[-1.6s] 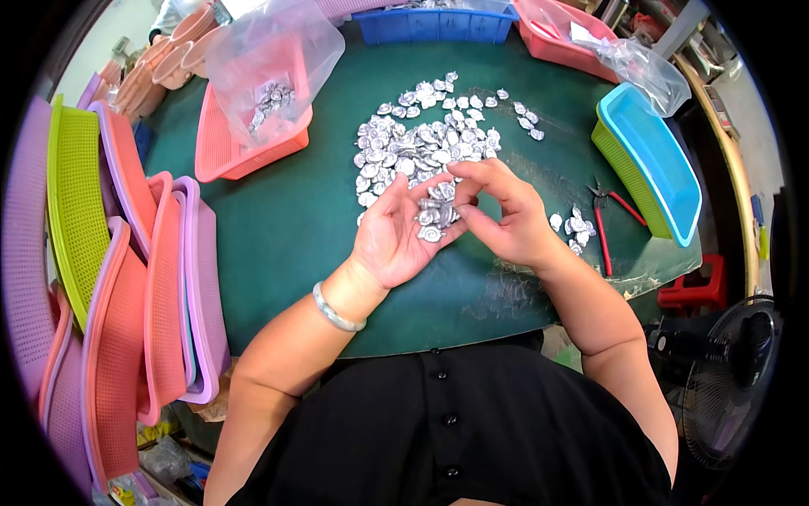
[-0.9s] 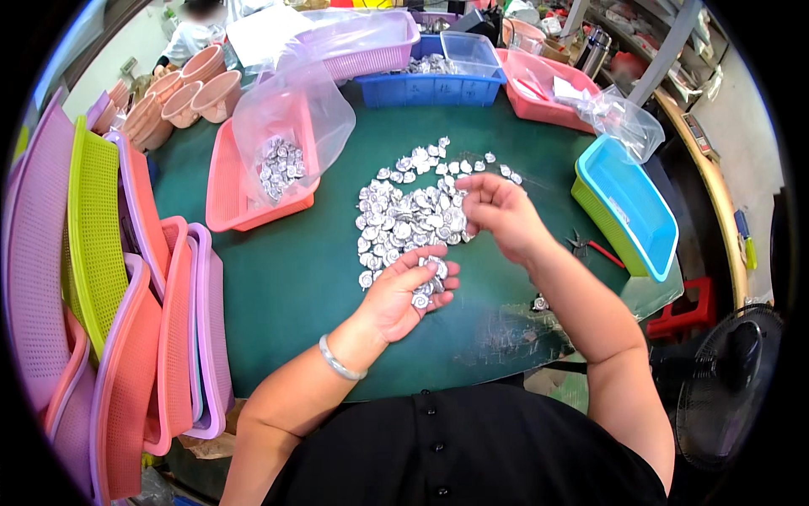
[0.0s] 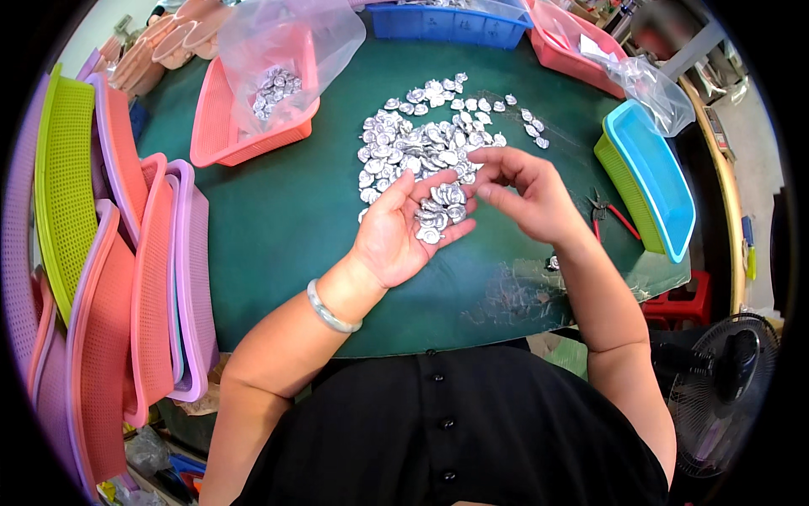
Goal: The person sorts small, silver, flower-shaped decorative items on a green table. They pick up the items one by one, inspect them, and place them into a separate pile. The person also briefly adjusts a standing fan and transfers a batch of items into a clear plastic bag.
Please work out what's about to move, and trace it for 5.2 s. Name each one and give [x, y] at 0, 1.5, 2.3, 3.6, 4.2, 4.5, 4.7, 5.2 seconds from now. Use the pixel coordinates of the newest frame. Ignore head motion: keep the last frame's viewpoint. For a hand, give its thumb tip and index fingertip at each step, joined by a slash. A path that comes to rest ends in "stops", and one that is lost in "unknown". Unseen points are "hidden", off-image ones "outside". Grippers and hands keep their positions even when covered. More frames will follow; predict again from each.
handful of silver flower pieces: [440, 211] [455, 243] [455, 228] [450, 225] [452, 228] [458, 235] [445, 241] [429, 231]
left hand: [405, 169]/[457, 176] [423, 188]/[477, 200] [425, 188]/[475, 194] [432, 193]/[464, 187] [420, 184]/[465, 186] [444, 201]/[472, 198] [446, 204]/[465, 208] [443, 196]/[455, 202]
right hand: [482, 191]/[470, 163] [459, 263]/[441, 218] [487, 212]/[468, 175] [484, 220]/[470, 173] [461, 254]/[452, 185] [461, 250]/[447, 191] [466, 238]/[458, 192] [501, 403]/[469, 420]

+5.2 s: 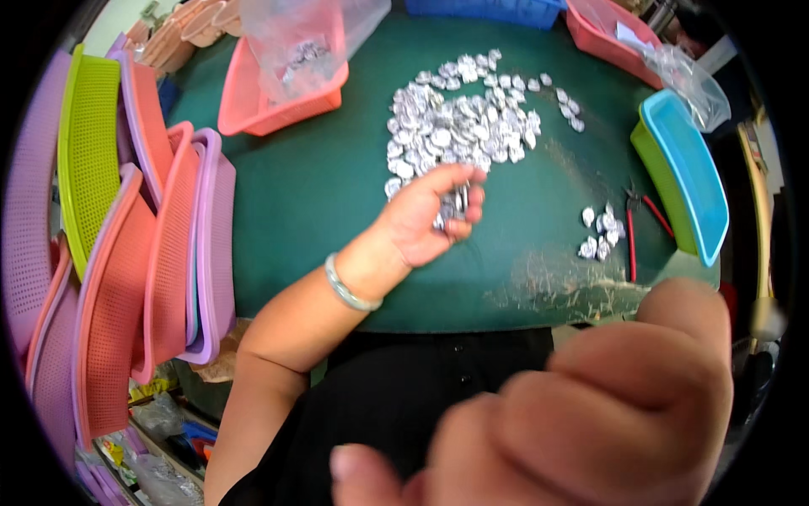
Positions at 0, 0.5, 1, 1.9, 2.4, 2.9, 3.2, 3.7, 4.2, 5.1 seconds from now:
handful of silver flower pieces: [453, 205] [387, 222] [334, 238] [309, 229] stops
silver flower piece: hidden hidden hidden hidden hidden [412, 200] [466, 232] [586, 216] hidden hidden
silver flower piece: hidden hidden hidden hidden hidden hidden [432, 192] [432, 192] [407, 216] [419, 240]
silver flower piece: hidden hidden hidden hidden hidden hidden hidden [432, 194] [426, 196] [408, 200]
left hand: [468, 169]/[481, 177] [346, 216]/[350, 204] [353, 261]/[356, 223] [387, 211]/[386, 181] [396, 209]/[394, 193] [392, 214]/[392, 179] [396, 219]/[402, 181] [363, 195]/[376, 181] [364, 189]/[371, 177] [414, 247]/[421, 234]
right hand: [508, 391]/[465, 405] [498, 439]/[453, 462] [485, 219]/[468, 191] [490, 183]/[474, 164] outside [436, 226]/[407, 194] [482, 241]/[455, 218] [594, 229]/[584, 206] [421, 227]/[398, 196] [455, 202]/[434, 176]

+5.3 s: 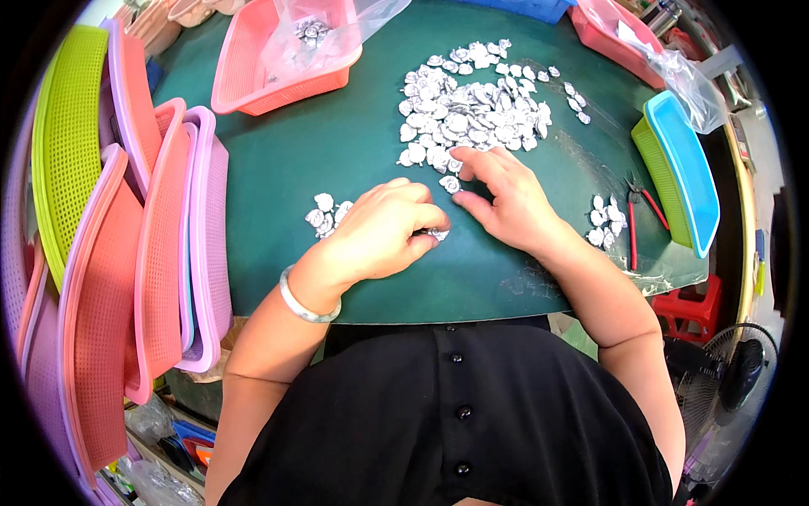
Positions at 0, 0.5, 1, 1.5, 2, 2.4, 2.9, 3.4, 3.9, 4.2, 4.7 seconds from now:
silver flower piece: [450, 185] [450, 185] [441, 198] [445, 206] [458, 225] stops
silver flower piece: hidden hidden hidden [454, 161] [459, 188] [459, 188] [464, 190] [458, 197] [458, 196] [458, 197] [465, 213]
left hand: [429, 239]/[438, 226] [421, 207]/[427, 188] [418, 210]/[425, 194] [426, 206]/[428, 200] [415, 216]/[441, 216] [416, 204]/[432, 200] [418, 204]/[431, 199] [442, 208]/[441, 200] [441, 206]/[441, 201] [440, 204]/[442, 196] [443, 219]/[450, 212]
right hand: [468, 194]/[456, 156] [465, 204]/[446, 162] [454, 208]/[436, 173] [479, 176]/[457, 143] [479, 187]/[460, 153] [482, 181]/[462, 149] [474, 194]/[453, 158] [471, 203]/[453, 171] [486, 174]/[473, 129] [483, 184]/[465, 145] [489, 174]/[477, 132]

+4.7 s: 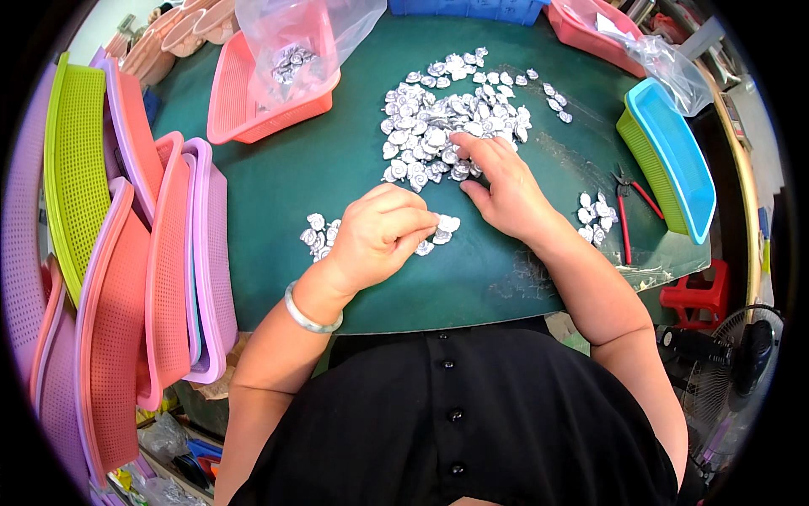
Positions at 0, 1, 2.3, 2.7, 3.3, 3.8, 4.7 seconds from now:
silver flower piece: [447, 223] [441, 192] [444, 252] stops
silver flower piece: hidden hidden [464, 176] [441, 194] [428, 202] [433, 271] [433, 271]
silver flower piece: hidden hidden [463, 188] [463, 188] [461, 189] [454, 192] [439, 193]
left hand: [427, 230]/[433, 223] [430, 209]/[435, 210] [429, 220]/[431, 213] [434, 204]/[435, 207] [420, 200]/[422, 211] [426, 217]/[431, 202] [427, 206]/[434, 199]
right hand: [472, 183]/[455, 143] [456, 193]/[446, 150] [474, 171]/[464, 142] [455, 190]/[444, 162] [476, 193]/[456, 159] [466, 186]/[456, 156] [459, 201]/[447, 178]

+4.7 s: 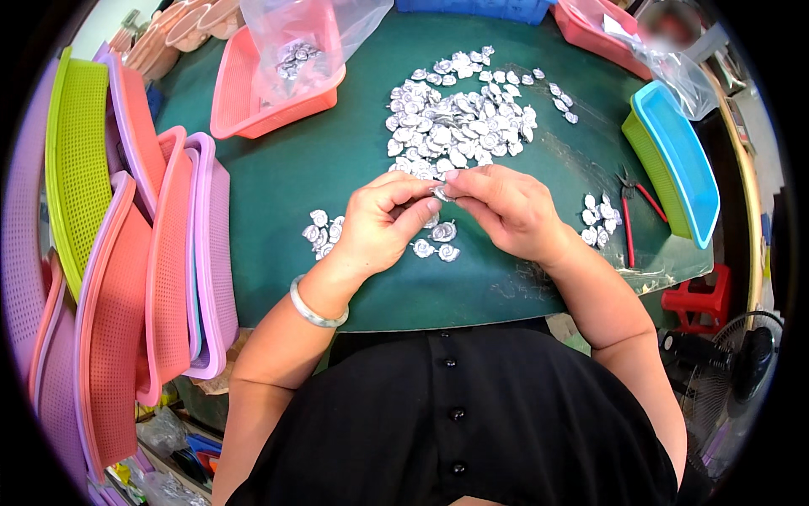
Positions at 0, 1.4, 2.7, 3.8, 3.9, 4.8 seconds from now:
silver flower piece: [444, 192] [433, 253] stops
silver flower piece: hidden [455, 193] [442, 191] [444, 194] [445, 194] [436, 186]
left hand: [431, 205]/[438, 197] [430, 219]/[433, 213] [433, 207]/[435, 185] [435, 201]/[430, 181] [436, 203]/[430, 182] [431, 198]/[416, 180]
right hand: [463, 200]/[452, 177] [472, 197]/[449, 154] [463, 193]/[456, 148] [461, 183]/[455, 139] [461, 183]/[454, 139] [454, 192]/[446, 140]

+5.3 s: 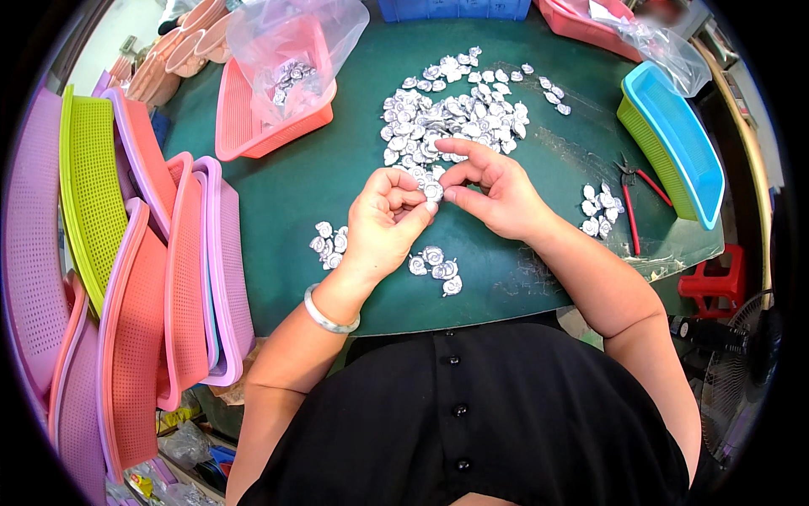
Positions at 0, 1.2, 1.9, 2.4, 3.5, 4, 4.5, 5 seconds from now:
silver flower piece: [437, 272] [437, 272] [437, 272] [437, 272] [437, 272] [438, 239] [442, 193] [440, 190]
silver flower piece: hidden [441, 196] [435, 193] [435, 193] [415, 179] [416, 178] [417, 179] [422, 182]

